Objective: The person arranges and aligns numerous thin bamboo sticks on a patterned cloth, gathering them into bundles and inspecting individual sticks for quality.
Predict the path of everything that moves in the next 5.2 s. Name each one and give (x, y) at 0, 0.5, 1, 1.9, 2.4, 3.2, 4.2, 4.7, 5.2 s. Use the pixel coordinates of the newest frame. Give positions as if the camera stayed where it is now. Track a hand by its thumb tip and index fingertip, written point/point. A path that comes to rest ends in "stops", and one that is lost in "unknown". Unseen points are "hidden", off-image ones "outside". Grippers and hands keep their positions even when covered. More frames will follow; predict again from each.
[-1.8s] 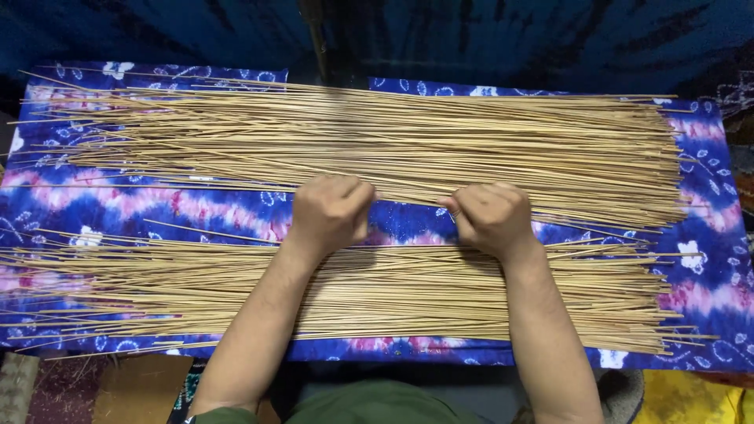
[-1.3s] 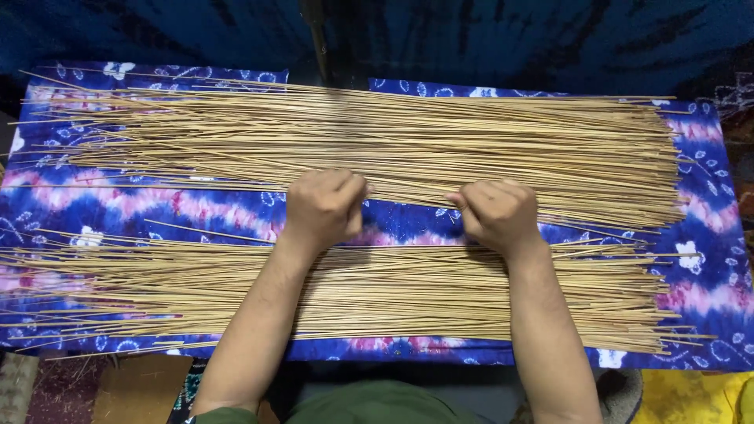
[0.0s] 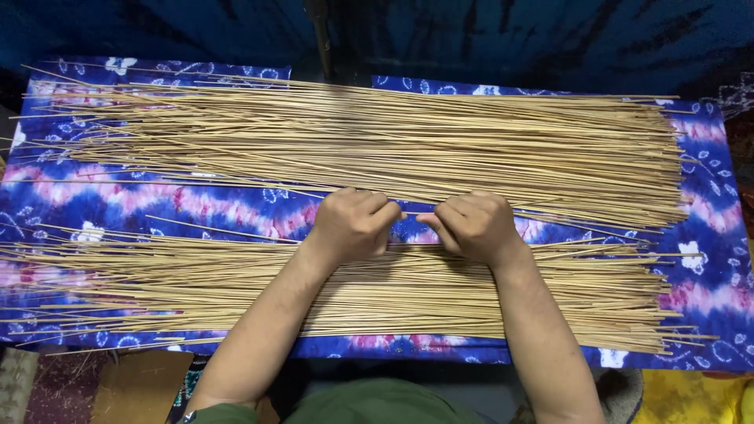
single long bamboo stick: (365, 211) (362, 208) (354, 198) (351, 209) (351, 206) (353, 208) (368, 203) (402, 208) (411, 200)
left hand: (385, 210)/(385, 218) (383, 212)/(384, 217) (374, 202)/(374, 206) (387, 216)/(394, 214) (383, 213)/(389, 211) (374, 218)/(380, 219) (382, 211)/(383, 217) (390, 210)/(388, 211) (374, 197)/(367, 194)
right hand: (426, 212)/(447, 222) (430, 210)/(456, 219) (444, 199)/(464, 208) (430, 210)/(453, 217) (430, 208)/(455, 219) (438, 208)/(457, 220) (442, 206)/(456, 214) (439, 201)/(463, 211) (491, 205)/(503, 208)

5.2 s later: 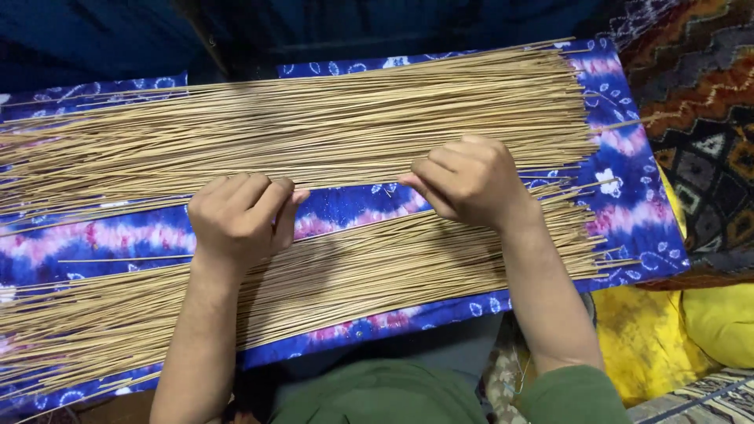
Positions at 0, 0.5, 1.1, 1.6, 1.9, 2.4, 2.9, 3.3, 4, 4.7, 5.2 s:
smaller bundle of bamboo sticks: (297, 287) (309, 281) (318, 277) (309, 276) (295, 282) (297, 292) (295, 293) (299, 300) (308, 309) (300, 320) (300, 316)
left hand: (290, 192)/(283, 191) (315, 263)/(305, 240) (342, 310)/(318, 241) (338, 312)/(309, 247) (342, 311)/(317, 248) (341, 301)/(316, 266) (331, 301)/(313, 268) (340, 322)/(314, 276) (334, 323)/(318, 283) (308, 308)/(314, 299) (289, 321)/(308, 298)
right hand: (410, 173)/(423, 173) (399, 251)/(400, 238) (391, 303)/(372, 237) (385, 298)/(370, 245) (385, 297)/(365, 246) (387, 293)/(370, 254) (385, 300)/(372, 253) (388, 299)/(374, 258) (393, 319)/(377, 262) (410, 285)/(384, 270) (419, 290)/(389, 274)

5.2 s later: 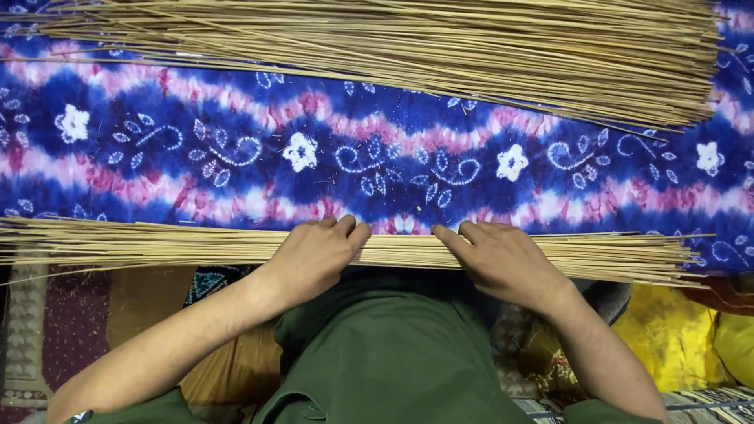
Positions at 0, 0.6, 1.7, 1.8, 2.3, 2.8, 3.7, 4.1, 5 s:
smaller bundle of bamboo sticks: (342, 249) (349, 234) (302, 202) (288, 202) (242, 193) (240, 199) (255, 200) (270, 202) (276, 201)
left hand: (330, 250)/(354, 232) (326, 230)/(329, 217) (349, 201)/(363, 188) (336, 200)/(348, 188) (277, 199)/(281, 183) (330, 205)/(338, 190) (340, 203)/(346, 192) (356, 206)/(351, 198) (388, 196)/(390, 199)
right hand: (470, 254)/(443, 229) (531, 239)/(490, 201) (506, 219)/(494, 181) (511, 220)/(499, 177) (526, 224)/(521, 168) (506, 217)/(512, 169) outside/(715, 120) (675, 184)/(605, 125) (653, 197)/(625, 107)

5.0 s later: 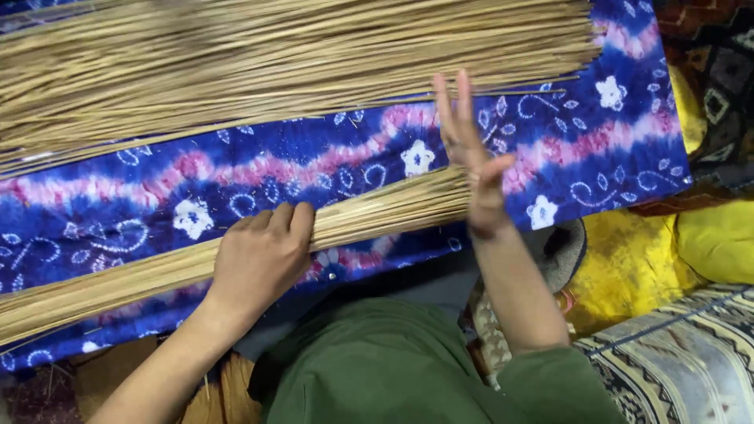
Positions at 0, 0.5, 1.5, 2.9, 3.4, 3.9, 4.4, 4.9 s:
smaller bundle of bamboo sticks: (165, 271) (150, 281) (154, 281) (157, 280) (154, 281) (150, 286) (155, 285) (144, 288)
left hand: (291, 224)/(290, 228) (296, 224)/(296, 228) (308, 224)/(318, 187) (320, 216)/(324, 218) (322, 221)/(336, 218) (310, 235)/(328, 214) (315, 203)/(335, 178) (308, 207)/(323, 197)
right hand: (508, 158)/(465, 78) (558, 149)/(532, 59) (387, 230)/(364, 197) (391, 214)/(373, 192) (392, 221)/(376, 195) (393, 222)/(381, 201) (392, 226)/(375, 191) (391, 220)/(346, 166)

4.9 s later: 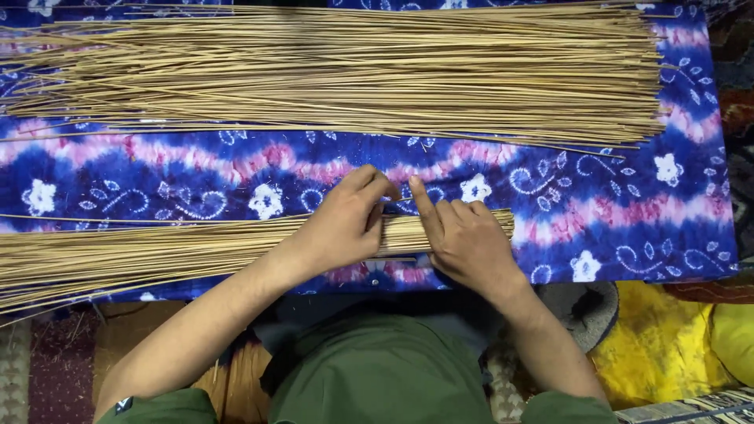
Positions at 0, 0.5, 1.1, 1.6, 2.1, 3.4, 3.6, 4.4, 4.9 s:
smaller bundle of bamboo sticks: (220, 247) (220, 248) (222, 243) (222, 243) (216, 244) (215, 236) (222, 230) stops
left hand: (379, 209)/(395, 202) (396, 213)/(399, 196) (358, 207)/(363, 207) (378, 217)/(390, 198) (371, 220)/(376, 217) (361, 214)/(375, 192) (346, 210)/(360, 188) (356, 225)/(362, 197) (357, 226)/(363, 200)
right hand: (442, 239)/(418, 180) (444, 237)/(424, 189) (441, 230)/(415, 181) (443, 230)/(428, 189) (443, 235)/(421, 189) (470, 234)/(494, 153) (459, 217)/(482, 178) (398, 252)/(389, 239) (403, 264)/(393, 248)

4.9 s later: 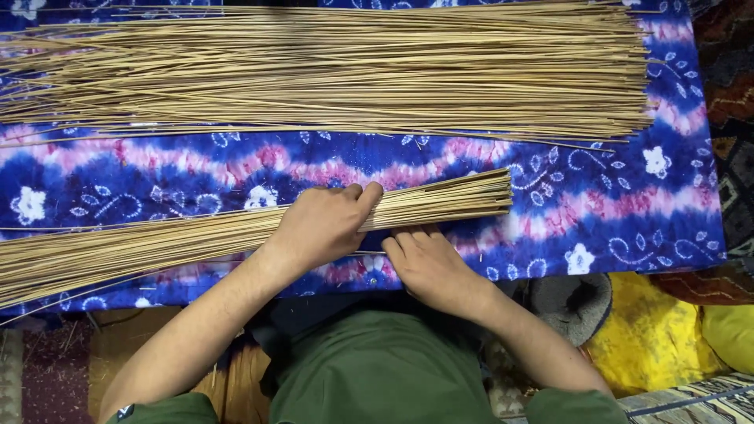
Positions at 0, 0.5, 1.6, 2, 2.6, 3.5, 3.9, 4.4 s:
single pale bamboo stick: (159, 270) (187, 261) (211, 261) (211, 263) (222, 261) (210, 262) (211, 260) (212, 266)
left hand: (356, 226)/(362, 200) (354, 223)/(364, 192) (379, 238)/(369, 196) (359, 233)/(359, 198) (354, 237)/(358, 202) (354, 233)/(359, 198) (353, 235)/(359, 199) (356, 240)/(365, 206)
right hand: (403, 263)/(392, 247) (470, 237)/(450, 229) (482, 224)/(469, 218) (482, 225)/(469, 223) (493, 230)/(530, 224) (511, 217)/(523, 207) (527, 206)/(549, 173) (597, 191)/(559, 116)

